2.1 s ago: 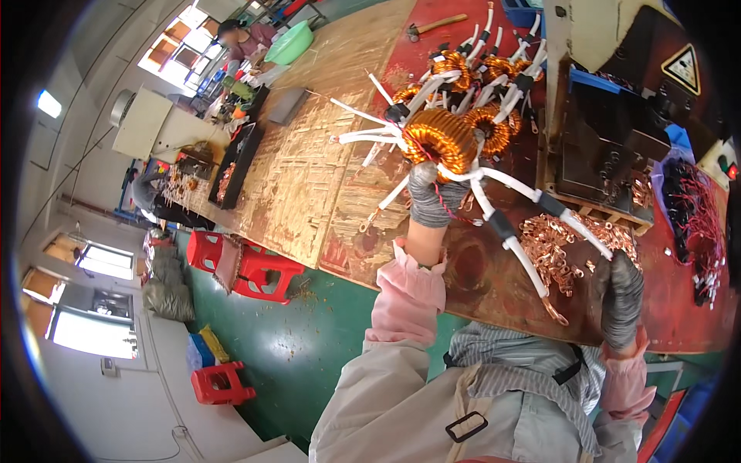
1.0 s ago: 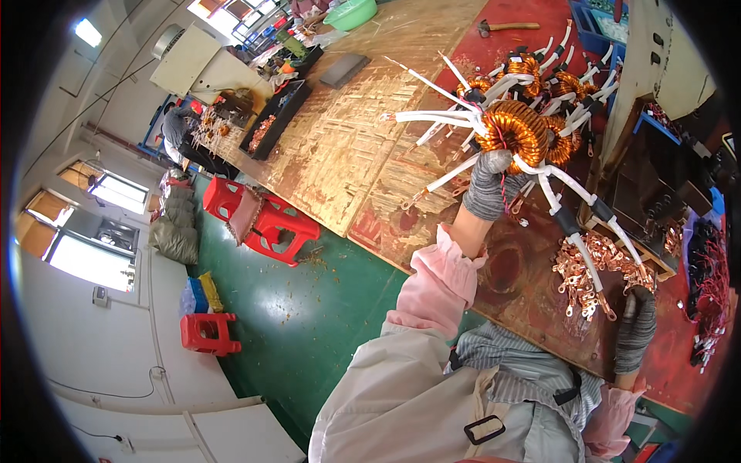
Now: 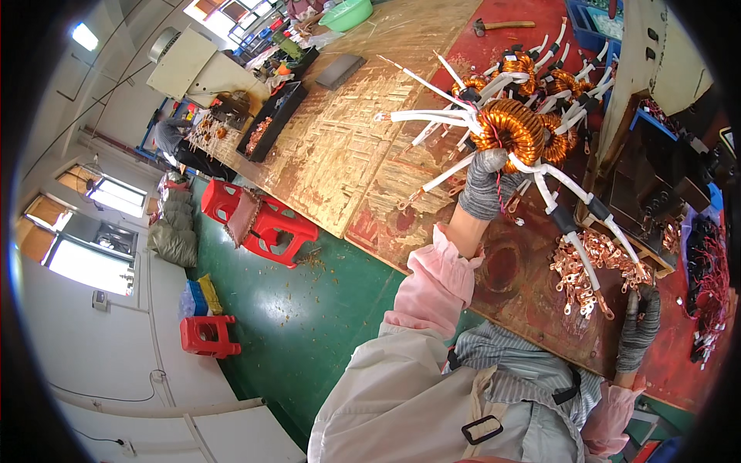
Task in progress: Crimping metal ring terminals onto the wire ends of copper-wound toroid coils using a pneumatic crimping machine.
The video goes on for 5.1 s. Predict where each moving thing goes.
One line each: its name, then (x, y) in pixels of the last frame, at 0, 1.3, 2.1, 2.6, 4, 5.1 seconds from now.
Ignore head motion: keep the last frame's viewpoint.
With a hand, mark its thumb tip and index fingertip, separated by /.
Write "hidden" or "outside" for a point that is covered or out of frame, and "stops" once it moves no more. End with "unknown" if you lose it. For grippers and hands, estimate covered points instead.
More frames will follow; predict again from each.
copper toroid coil with white leads: (507, 133) (482, 122) (473, 121) (465, 123) (453, 119) (486, 126)
copper ring terminal: hidden (642, 269) (632, 261) (639, 250) (640, 208) hidden
left hand: (496, 155)/(519, 121) (461, 145)/(487, 109) (456, 143)/(483, 110) (448, 145)/(473, 110) (451, 141)/(452, 98) (434, 143)/(454, 119)
right hand: (635, 296)/(639, 290) (644, 283)/(648, 271) (641, 275)/(635, 257) (649, 266)/(643, 252) (648, 210)/(646, 204) (626, 266)/(622, 266)

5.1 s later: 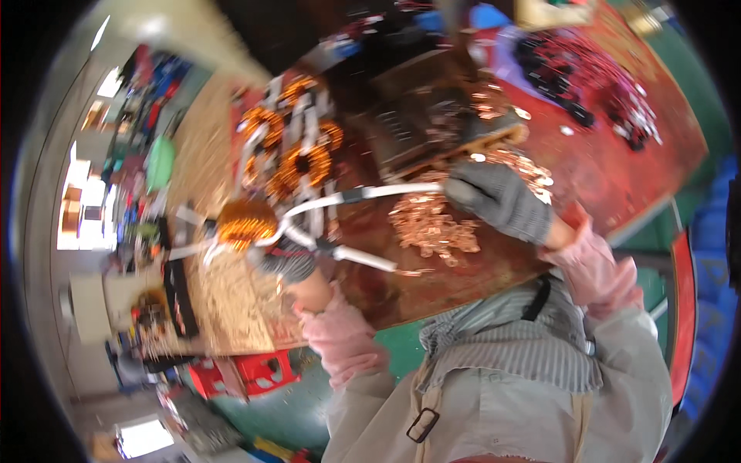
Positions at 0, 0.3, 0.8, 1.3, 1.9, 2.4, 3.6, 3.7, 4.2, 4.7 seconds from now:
copper toroid coil with white leads: (247, 223) (256, 215) (266, 233) (276, 284) (499, 351) hidden hidden hidden hidden hidden
left hand: (249, 250)/(250, 215) (258, 245)/(255, 203) (258, 267)/(266, 209) (281, 313)/(251, 277) (461, 374)/(480, 294) (415, 256)/(418, 207) unknown
right hand: (454, 190)/(456, 190) (478, 215)/(486, 237) (486, 288)/(489, 293) (435, 347)/(408, 338) (495, 316)/(466, 310) unknown

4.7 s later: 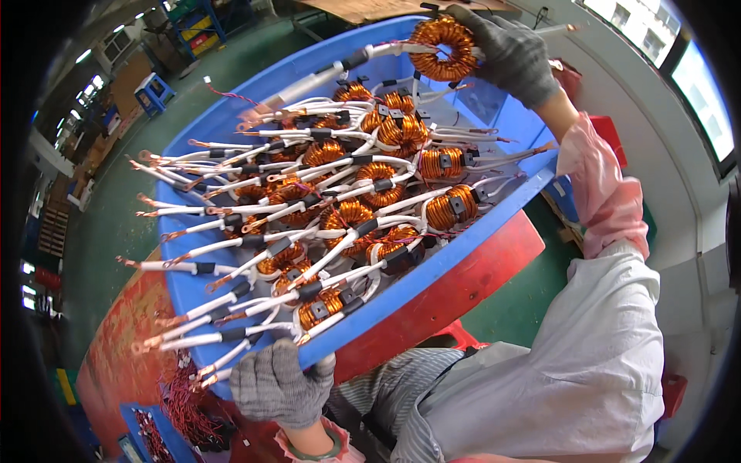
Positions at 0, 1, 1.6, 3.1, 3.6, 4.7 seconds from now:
large blue plastic bin of coils: (347, 208) outside stops
left hand: (327, 347)/(282, 344) outside outside outside outside unknown

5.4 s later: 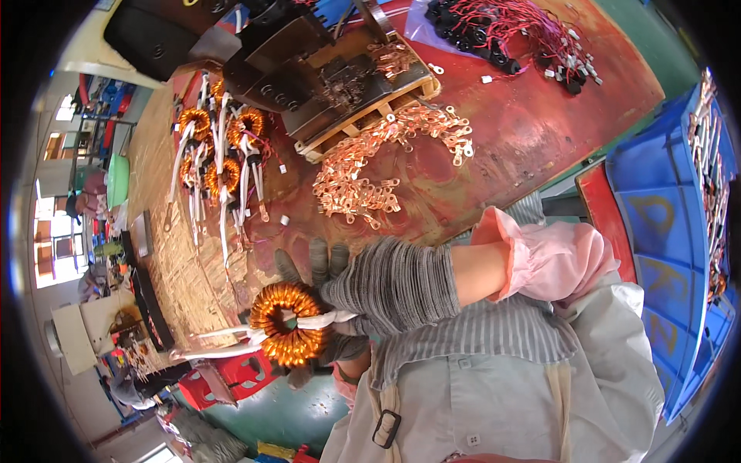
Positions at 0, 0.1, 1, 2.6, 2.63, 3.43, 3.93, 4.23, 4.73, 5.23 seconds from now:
copper toroid coil with white leads: (288, 323) (294, 304) (224, 184) (210, 194) (209, 195) (210, 195) (208, 195) (197, 193) (200, 180) (202, 180)
copper ring terminal: hidden hidden hidden (346, 124) (342, 126) (339, 139) (346, 136) (337, 114) (328, 98) (325, 91)
left hand: (306, 362)/(309, 298) (301, 358)/(303, 286) (201, 243)/(216, 168) (193, 235)/(202, 178) (192, 236)/(202, 178) (196, 236)/(203, 175) (195, 229)/(201, 178) (194, 222)/(194, 174) (199, 205)/(196, 168) (198, 196)/(203, 163)
right hand: (354, 316)/(337, 291) (355, 305)/(340, 281) (394, 168)/(381, 161) (364, 125)/(355, 110) (362, 125)/(350, 112) (363, 134)/(341, 126) (366, 132)/(351, 130) (358, 106)/(346, 103) (341, 87)/(335, 86) (335, 84)/(331, 82)

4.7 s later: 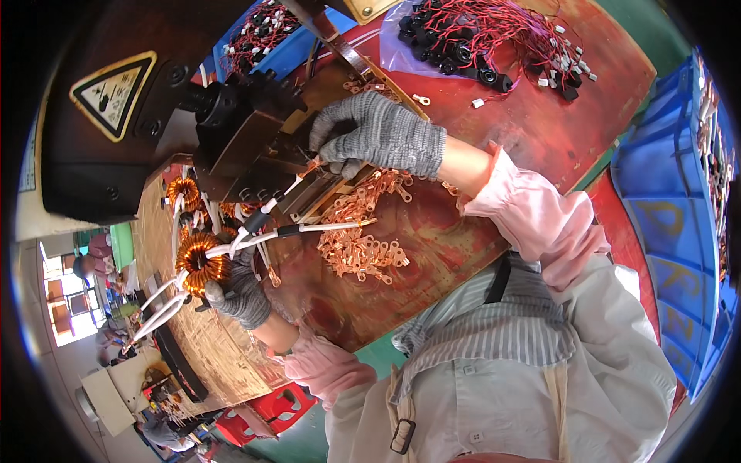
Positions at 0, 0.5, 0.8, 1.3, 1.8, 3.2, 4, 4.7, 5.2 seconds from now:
copper toroid coil with white leads: (203, 263) (205, 261) (204, 261) (204, 261) (195, 283) (215, 318) (206, 300) (206, 312) (205, 312)
copper ring terminal: (311, 167) (306, 157) (306, 158) (301, 161) (292, 250) (368, 308) (331, 277) (343, 301) (338, 306)
left hand: (208, 290)/(195, 249) (205, 280)/(201, 241) (204, 280)/(202, 239) (206, 277)/(202, 240) (202, 322)/(191, 257) (221, 331)/(202, 277) (222, 331)/(207, 275) (220, 342)/(201, 283) (218, 341)/(203, 285)
right hand: (322, 153)/(316, 151) (315, 149)/(310, 143) (315, 150)/(311, 143) (327, 114)/(331, 104) (351, 261)/(340, 232) (382, 221)/(395, 230) (400, 203)/(393, 195) (391, 217)/(387, 203) (365, 195)/(352, 183)

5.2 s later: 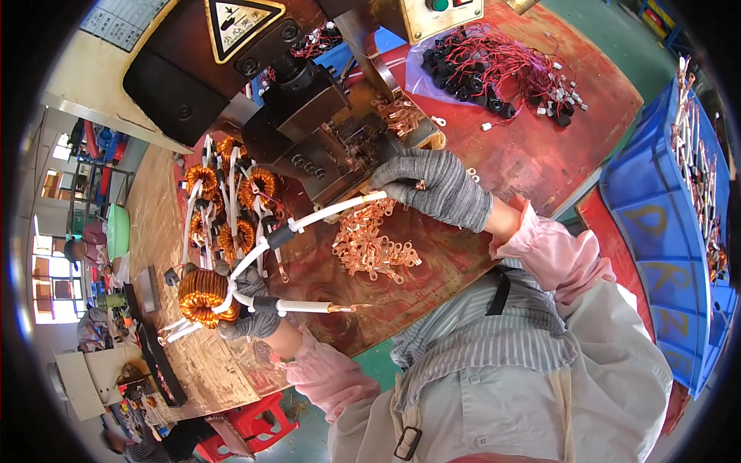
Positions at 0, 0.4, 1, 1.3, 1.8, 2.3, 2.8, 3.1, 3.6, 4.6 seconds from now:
copper toroid coil with white leads: (207, 297) (207, 298) (211, 301) (214, 298) (210, 296) (210, 297) (211, 298) (209, 307) (206, 322) (721, 190)
copper ring terminal: (344, 308) (342, 313) (356, 289) (349, 277) (330, 267) (328, 268) (331, 269) (353, 281) (437, 323) hidden
copper ring terminal: hidden (388, 196) (366, 179) (356, 167) (347, 157) (331, 164) (332, 165) hidden hidden hidden
left hand: (217, 328)/(209, 271) (219, 330)/(206, 272) (226, 333)/(199, 276) (224, 330)/(201, 277) (224, 321)/(198, 273) (224, 322)/(200, 272) (223, 322)/(196, 279) (224, 330)/(205, 284) (230, 371)/(186, 273) (333, 244)/(291, 206)
right hand: (390, 192)/(380, 180) (390, 193)/(378, 188) (387, 169)/(374, 167) (373, 157)/(366, 151) (353, 147)/(350, 143) (359, 137)/(360, 128) (377, 117)/(380, 113) (387, 115)/(388, 113) (386, 262)/(354, 250) unknown

